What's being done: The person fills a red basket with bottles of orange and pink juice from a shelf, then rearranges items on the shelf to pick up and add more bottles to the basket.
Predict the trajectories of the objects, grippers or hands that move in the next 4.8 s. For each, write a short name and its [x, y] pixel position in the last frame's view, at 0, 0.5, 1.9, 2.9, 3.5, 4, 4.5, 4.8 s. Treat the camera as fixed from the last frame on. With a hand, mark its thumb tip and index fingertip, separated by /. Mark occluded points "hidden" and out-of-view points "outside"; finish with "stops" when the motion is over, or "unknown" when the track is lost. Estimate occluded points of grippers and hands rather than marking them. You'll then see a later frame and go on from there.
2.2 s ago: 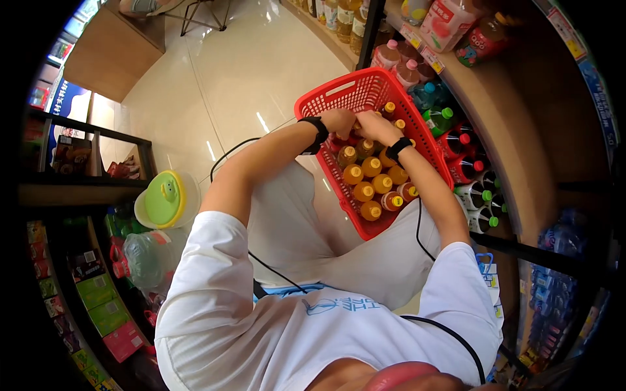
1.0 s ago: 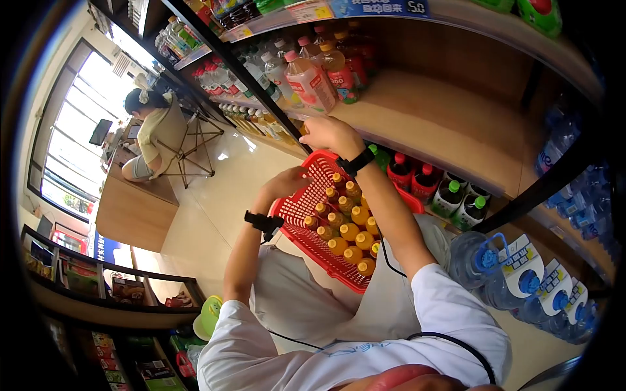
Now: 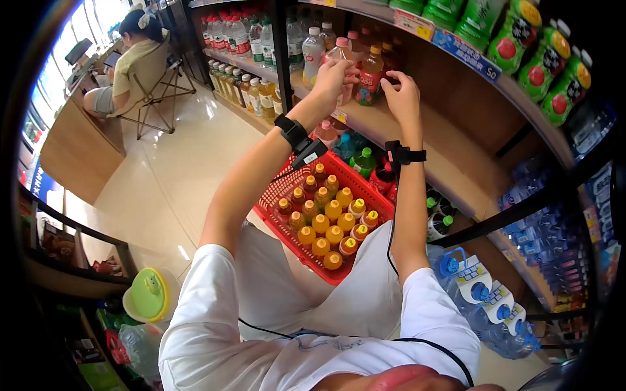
small red Qoo juice bottle: [370, 76] [363, 78] [404, 83] [369, 79] [369, 83] [371, 84] [368, 79] [368, 85]
small red Qoo juice bottle: [387, 61] [387, 61] [387, 61] [387, 61] [389, 66] [394, 66] [399, 69] [393, 70]
left hand: [351, 64]/[355, 65] [334, 76]/[343, 80] [336, 5]/[339, 3] [366, 97]/[365, 89] [359, 101]/[358, 96] [362, 103]/[358, 95] [368, 98]/[358, 79] [367, 92]/[360, 72]
right hand: [383, 81]/[388, 75] [368, 60]/[374, 59] [274, 295]/[269, 300] [372, 63]/[379, 56] [365, 56]/[371, 55] [370, 58]/[377, 57] [364, 63]/[375, 60] [366, 63]/[373, 60]

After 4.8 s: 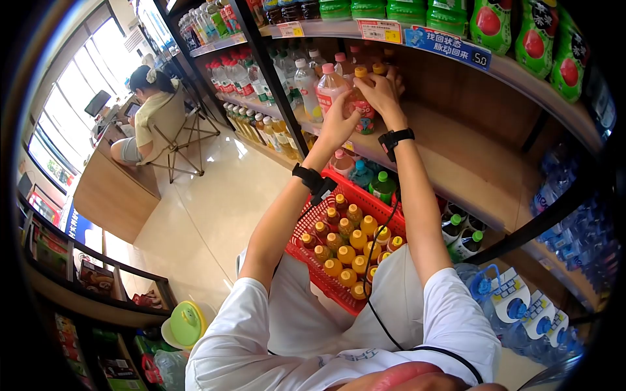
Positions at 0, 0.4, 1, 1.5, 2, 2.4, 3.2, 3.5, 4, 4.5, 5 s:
small red Qoo juice bottle: [364, 103] [366, 110] [324, 152] [295, 183] [306, 205] [305, 221] [305, 223] [304, 221] [303, 226] [304, 219] [304, 219]
small red Qoo juice bottle: [384, 80] [390, 86] [341, 137] [308, 173] [315, 193] [317, 200] [327, 195] stops

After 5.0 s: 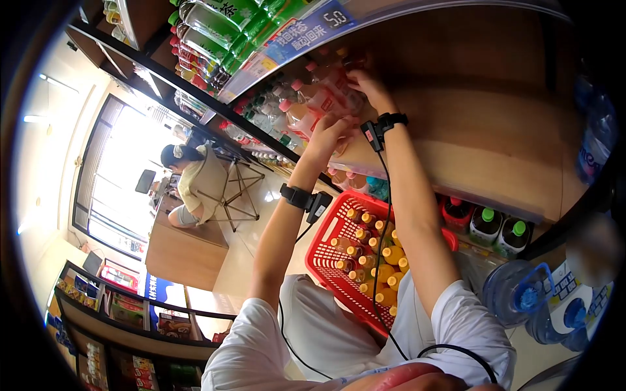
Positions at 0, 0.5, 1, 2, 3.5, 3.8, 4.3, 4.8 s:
red plastic basket: [364, 256] [364, 256] [364, 256] [364, 256] [364, 256] [363, 264] [370, 271] [371, 270]
small red Qoo juice bottle: [354, 76] [353, 76] [352, 99] [324, 220] [351, 233] stops
left hand: [347, 118]/[352, 112] [334, 95]/[339, 89] [322, 122]/[324, 111] [333, 246]/[329, 241] [341, 238]/[338, 238] [325, 227]/[319, 221] [317, 235]/[321, 231] [316, 246]/[315, 242]
right hand: [349, 73]/[355, 57] [346, 70]/[356, 52] [332, 103]/[333, 88] [306, 216]/[304, 208] [346, 233]/[344, 227] [329, 223]/[332, 215] [347, 210]/[353, 200] [382, 214]/[393, 207]

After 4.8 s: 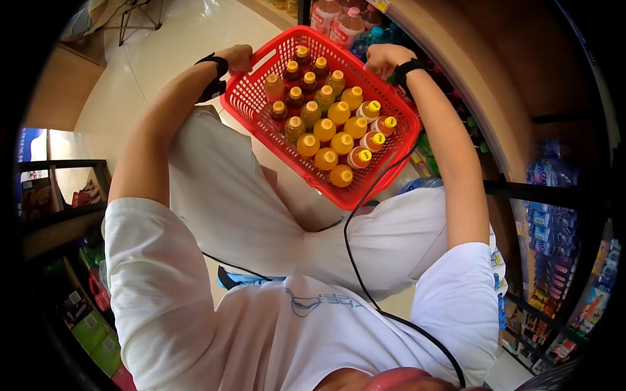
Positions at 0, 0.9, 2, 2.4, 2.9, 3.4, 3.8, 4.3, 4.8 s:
red plastic basket: [321, 117] [310, 117] [305, 102] [305, 97] [286, 74] [289, 71] [242, 57] stops
left hand: [253, 65]/[252, 60] [256, 61]/[251, 61] [271, 81]/[262, 80] [277, 91]/[266, 90] [272, 89]/[268, 84] [275, 91]/[267, 90] [272, 82]/[269, 81] [286, 80]/[279, 74] [286, 83]/[284, 73]
right hand: [370, 68]/[381, 70] [360, 75]/[357, 73] [347, 177]/[346, 164] [339, 175]/[342, 162] [305, 139]/[308, 127] [306, 110]/[311, 105] unknown

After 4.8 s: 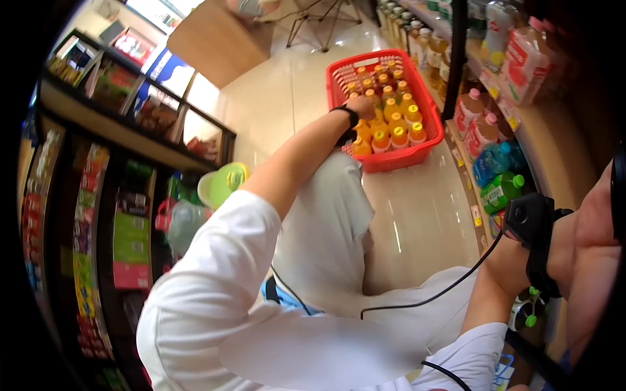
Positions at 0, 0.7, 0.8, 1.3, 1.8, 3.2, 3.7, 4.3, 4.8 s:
large pink peach drink bottle: [528, 63] [528, 63] [528, 63] [528, 63] [528, 63] [528, 63] [528, 63] outside outside
left hand: [363, 126]/[366, 116] [352, 121]/[349, 109] [344, 108]/[339, 100] [322, 89]/[318, 82] [320, 87]/[317, 79] [337, 74]/[333, 64] [361, 60]/[363, 42] [362, 57]/[366, 41] outside

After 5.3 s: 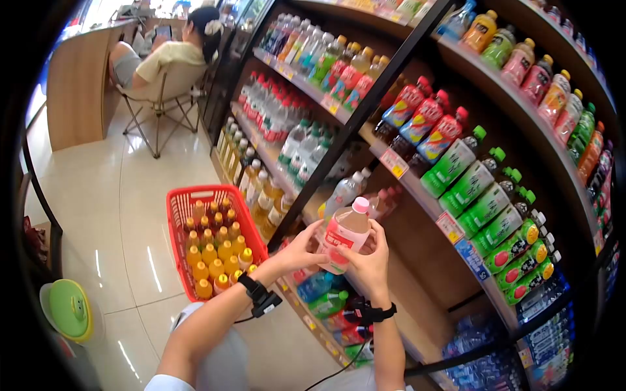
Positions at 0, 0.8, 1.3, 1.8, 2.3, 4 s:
large pink peach drink bottle: [345, 236] [293, 291] [280, 294] [289, 292] [293, 292] [314, 297]
large pink peach drink bottle: [377, 205] [377, 205] [377, 205] [377, 205] [377, 205] [379, 218]
left hand: [331, 257]/[327, 222] [284, 297]/[295, 285] [285, 298]/[287, 289] [293, 290]/[294, 287] [294, 289]/[293, 288] [380, 212]/[381, 188]
right hand: [340, 249]/[365, 221] [285, 301]/[305, 288] [273, 301]/[288, 284] [285, 293]/[295, 287] [282, 296]/[293, 286] outside/[506, 372]

